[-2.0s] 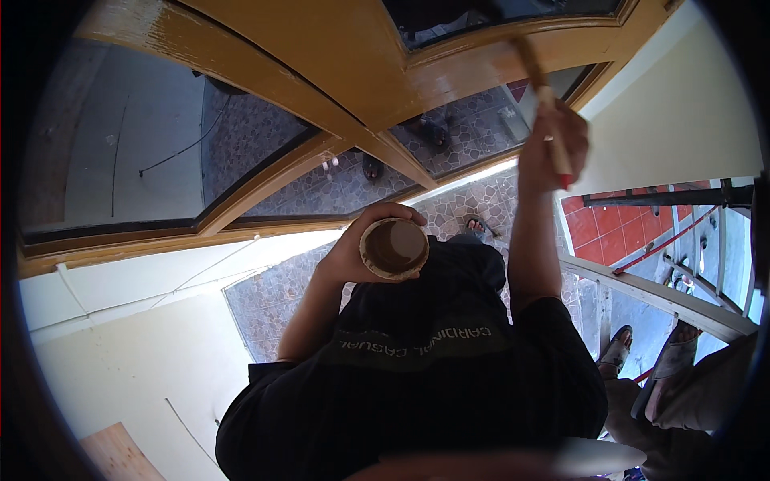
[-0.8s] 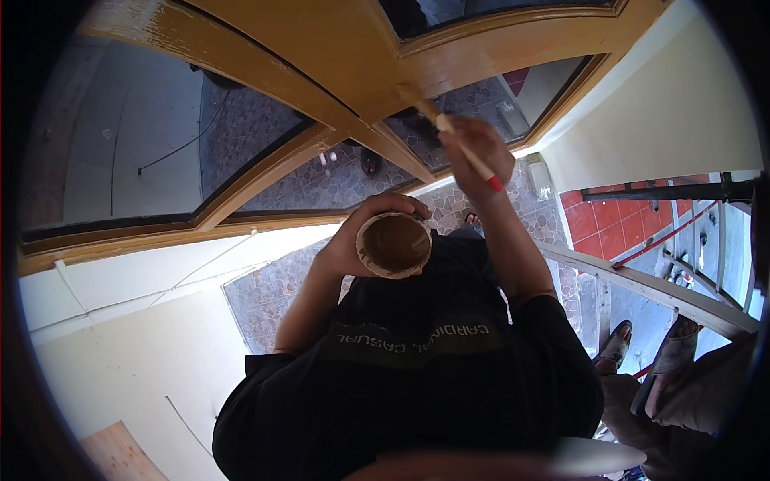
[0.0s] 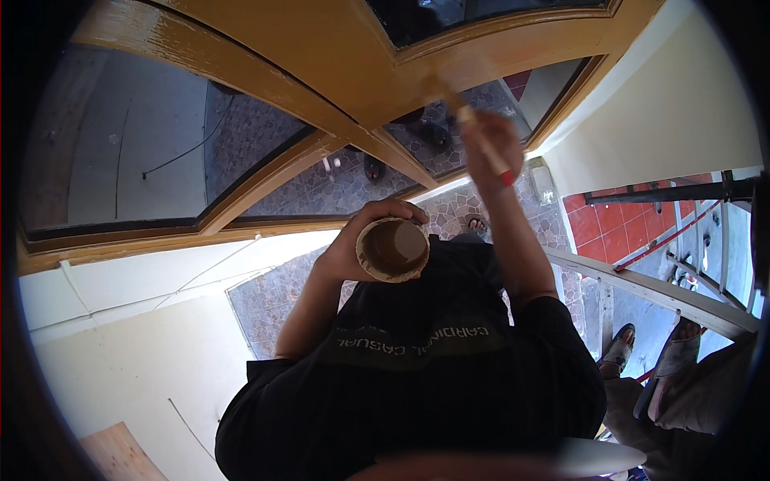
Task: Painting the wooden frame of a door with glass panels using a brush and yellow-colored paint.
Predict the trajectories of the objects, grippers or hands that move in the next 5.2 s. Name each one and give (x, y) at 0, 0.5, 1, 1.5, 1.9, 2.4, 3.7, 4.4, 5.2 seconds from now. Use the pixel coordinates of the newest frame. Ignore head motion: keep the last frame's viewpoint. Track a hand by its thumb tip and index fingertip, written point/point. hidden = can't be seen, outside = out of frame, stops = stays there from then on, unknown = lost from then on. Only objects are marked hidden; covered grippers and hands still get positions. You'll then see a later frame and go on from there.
wooden paintbrush with red tip: (469, 121) (431, 144) (524, 101) (528, 107) (526, 103) (558, 108) (543, 90) (505, 105) (499, 101)
small cup of paint: (392, 249) (399, 246) (400, 247) (403, 249) (403, 250) (405, 253) (406, 259) (404, 254) (419, 252)
left hand: (413, 282)/(407, 215) (417, 281)/(417, 212) (417, 281)/(415, 213) (419, 281)/(421, 215) (418, 283)/(421, 217) (420, 285)/(423, 219) (417, 290)/(425, 229) (417, 287)/(422, 222) (432, 285)/(440, 217)
right hand: (462, 128)/(479, 124) (430, 144)/(448, 148) (516, 104)/(525, 111) (513, 108)/(528, 112) (517, 108)/(531, 110) (549, 108)/(555, 110) (530, 91)/(542, 100) (487, 108)/(511, 110) (488, 100)/(508, 105)

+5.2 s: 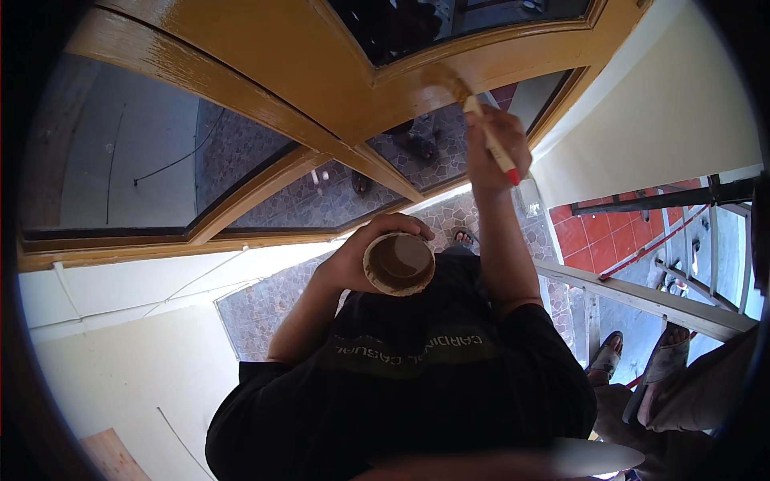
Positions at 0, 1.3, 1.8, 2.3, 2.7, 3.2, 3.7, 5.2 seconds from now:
wooden paintbrush with red tip: (476, 115) (414, 148) (468, 128) (497, 122) (491, 116) (439, 138) (517, 116) (509, 111)
right hand: (466, 115)/(485, 119) (406, 149)/(424, 151) (467, 128)/(481, 136) (491, 129)/(502, 133) (483, 119)/(496, 124) (430, 143)/(447, 150) (512, 117)/(521, 123) (502, 117)/(512, 118)

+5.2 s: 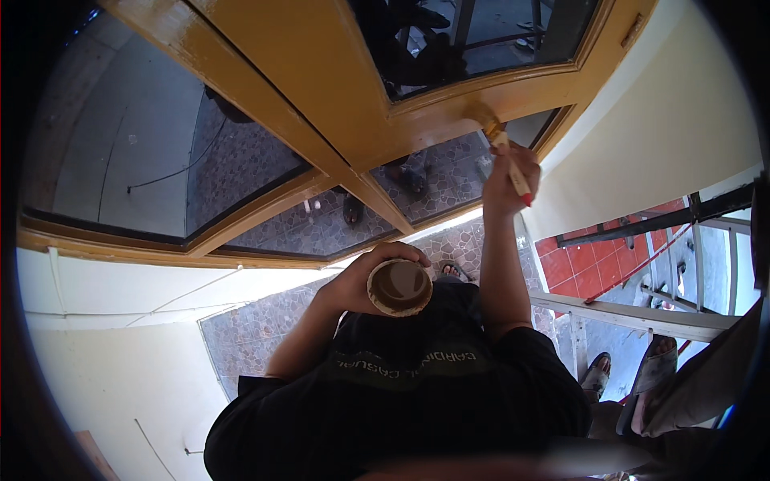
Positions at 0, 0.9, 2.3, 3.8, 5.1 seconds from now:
wooden paintbrush with red tip: (502, 147) (468, 145) (422, 193) (431, 169) (429, 181)
small cup of paint: (399, 286) (404, 289) (411, 279) (375, 286) (358, 288)
left hand: (405, 320)/(417, 258) (410, 321)/(422, 258) (426, 312)/(436, 252) (382, 321)/(399, 265) (368, 320)/(379, 268)
right hand: (495, 152)/(504, 153) (470, 151)/(483, 152) (420, 193)/(434, 195) (429, 171)/(444, 176) (425, 181)/(437, 191)

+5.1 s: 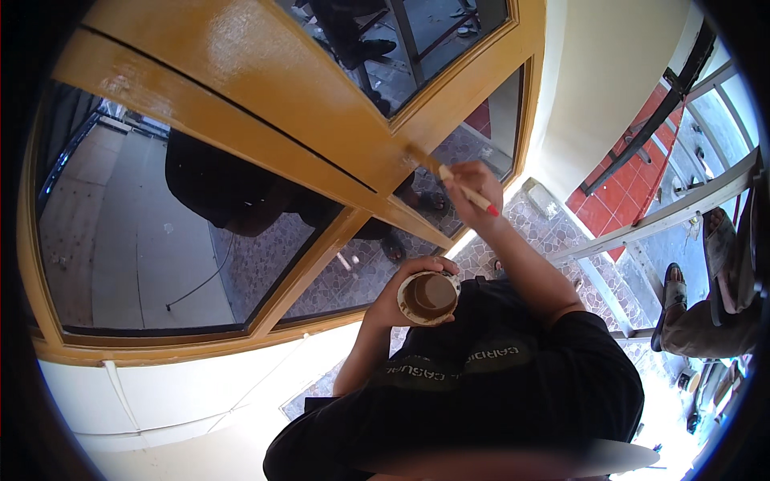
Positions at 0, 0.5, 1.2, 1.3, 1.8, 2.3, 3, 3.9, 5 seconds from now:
wooden paintbrush with red tip: (449, 177) (492, 134) (477, 143) (449, 174) (524, 134) (544, 202) (464, 256) (463, 271) (502, 195)
small cup of paint: (428, 297) (452, 278) (469, 263) (468, 263) (457, 272) (458, 239) (455, 264) (423, 276) (463, 238)
left hand: (448, 324)/(440, 269) (474, 306)/(468, 246) (492, 292)/(483, 228) (491, 293)/(481, 229) (477, 300)/(465, 241) (473, 268)/(454, 215) (466, 289)/(450, 237) (441, 305)/(418, 250) (489, 256)/(458, 211)
right hand: (445, 178)/(459, 181) (486, 136)/(498, 138) (472, 148)/(484, 150) (447, 174)/(461, 175) (527, 137)/(536, 137) (558, 198)/(570, 187) (462, 265)/(463, 254) (468, 271)/(479, 263) (505, 190)/(512, 183)

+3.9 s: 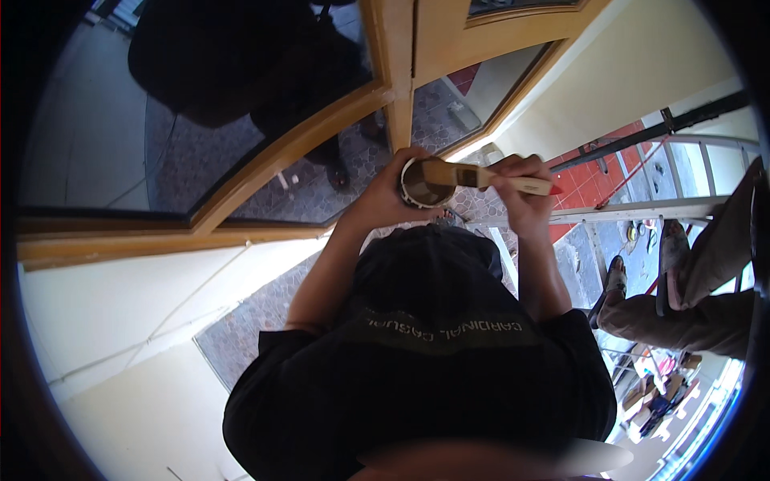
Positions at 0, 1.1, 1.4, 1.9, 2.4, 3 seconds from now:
wooden paintbrush with red tip: (487, 179) (524, 127) (528, 118) (529, 101) (531, 90) (534, 51)
small cup of paint: (426, 183) (468, 157) (478, 145) (481, 123) (487, 106) (480, 115)
left hand: (438, 218)/(428, 154) (487, 183)/(468, 131) (500, 170)/(477, 119) (503, 149)/(475, 100) (508, 135)/(477, 85) (500, 142)/(472, 91)
right hand: (493, 181)/(506, 175) (527, 125)/(533, 121) (531, 118)/(536, 115) (537, 98)/(539, 97) (541, 84)/(546, 84) (546, 54)/(546, 54)

